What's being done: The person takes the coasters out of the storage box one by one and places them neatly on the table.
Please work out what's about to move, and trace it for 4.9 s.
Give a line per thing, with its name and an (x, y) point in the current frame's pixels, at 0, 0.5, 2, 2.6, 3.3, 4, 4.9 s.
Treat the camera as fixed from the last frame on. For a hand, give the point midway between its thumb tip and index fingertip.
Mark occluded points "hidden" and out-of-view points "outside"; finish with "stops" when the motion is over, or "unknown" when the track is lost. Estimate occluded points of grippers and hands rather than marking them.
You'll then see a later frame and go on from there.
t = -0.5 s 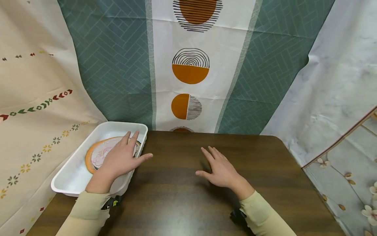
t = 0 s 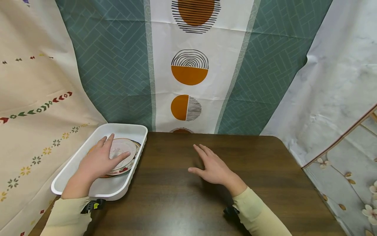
left hand: (118, 144) (93, 148) (65, 163) (60, 168) (58, 170) stops
right hand: (190, 157) (182, 155) (153, 146) (142, 146) (133, 145) (128, 147) (126, 146)

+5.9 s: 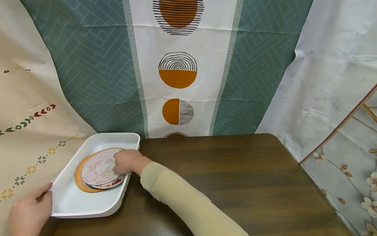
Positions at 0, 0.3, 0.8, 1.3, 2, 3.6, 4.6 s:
right hand: (112, 166) (115, 168) (114, 169) (113, 170) (113, 166) (109, 158) (112, 154)

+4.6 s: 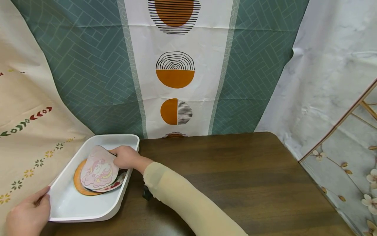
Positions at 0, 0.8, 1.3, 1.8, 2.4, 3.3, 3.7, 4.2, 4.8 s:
pink unicorn round coaster: (100, 168) (100, 166) (104, 164) (108, 163) (109, 162) (133, 154) (149, 151) (169, 148) (192, 145)
right hand: (110, 156) (112, 157) (118, 156) (123, 157) (123, 157) (148, 151) (163, 149) (181, 147) (204, 146)

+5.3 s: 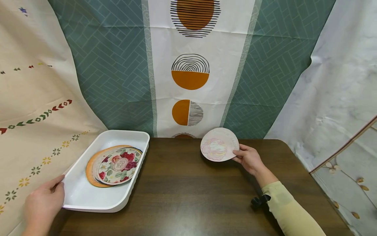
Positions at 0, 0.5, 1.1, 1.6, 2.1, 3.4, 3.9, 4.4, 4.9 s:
pink unicorn round coaster: (220, 145) (236, 143) (254, 141) (265, 143) (272, 145) (278, 150) stops
right hand: (232, 148) (248, 146) (265, 145) (277, 149) (285, 152) (291, 155) unknown

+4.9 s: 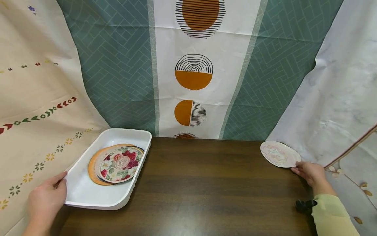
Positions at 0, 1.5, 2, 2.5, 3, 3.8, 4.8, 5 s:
right hand: (296, 163) (281, 154) (262, 148) (244, 146) (224, 144) (201, 143) (173, 142) (168, 143)

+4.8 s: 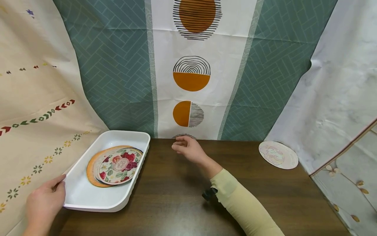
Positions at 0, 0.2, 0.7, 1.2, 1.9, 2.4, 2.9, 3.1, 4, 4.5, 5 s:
right hand: (172, 143) (167, 144) (156, 145) (145, 148) (135, 150) (132, 151) (131, 153) (129, 154) (128, 161) (128, 163) (128, 166)

